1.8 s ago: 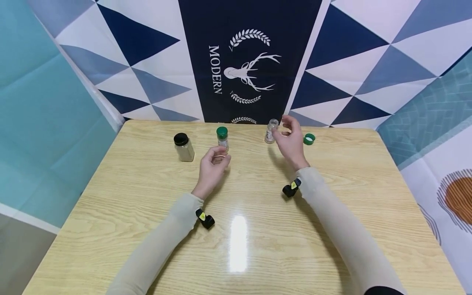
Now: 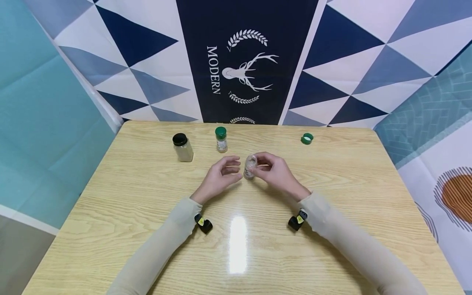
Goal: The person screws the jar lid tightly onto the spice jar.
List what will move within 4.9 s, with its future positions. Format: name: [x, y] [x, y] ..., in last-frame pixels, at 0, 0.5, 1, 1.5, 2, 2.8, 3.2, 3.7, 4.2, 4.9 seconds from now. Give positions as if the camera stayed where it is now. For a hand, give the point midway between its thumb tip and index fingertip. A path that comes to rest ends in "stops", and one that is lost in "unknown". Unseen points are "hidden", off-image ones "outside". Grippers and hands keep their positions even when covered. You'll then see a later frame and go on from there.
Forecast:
clear spice jar with white label: [250, 166] [246, 179] [241, 186] stops
green jar lid: [307, 138] [307, 138] [307, 138] [307, 138] [307, 138] [306, 139] [292, 149] [271, 169] [263, 175] [260, 180]
left hand: [248, 166] [250, 180] [247, 189] stops
right hand: [258, 164] [253, 177] [252, 185] [261, 178] [300, 143] [313, 137] [300, 147] [278, 167] [269, 175] [266, 182]

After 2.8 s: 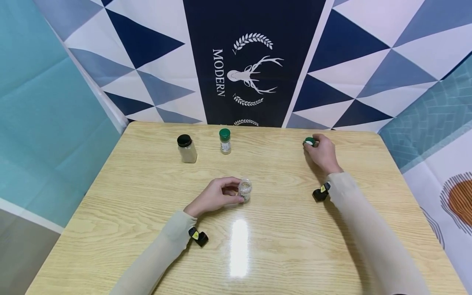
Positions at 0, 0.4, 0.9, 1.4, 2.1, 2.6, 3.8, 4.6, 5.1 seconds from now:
green jar lid: [310, 142] [296, 151] [275, 171] [267, 177] [264, 182] [258, 186] stops
right hand: [317, 140] [304, 149] [282, 169] [273, 177] [270, 184] [263, 188] [262, 187] [265, 186] [267, 187]

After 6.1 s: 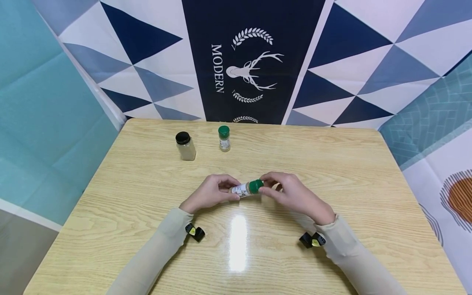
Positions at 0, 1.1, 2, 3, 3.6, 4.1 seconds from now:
clear spice jar with white label: [241, 190] [241, 190] [241, 191] [246, 190] [248, 177] [253, 153]
green jar lid: [256, 187] [255, 188] [256, 190] [246, 181] [249, 167] [254, 143]
left hand: [249, 192] [249, 192] [249, 193] [251, 189] [251, 176] [254, 156]
right hand: [267, 186] [264, 188] [264, 191] [259, 188] [259, 178] [264, 154]

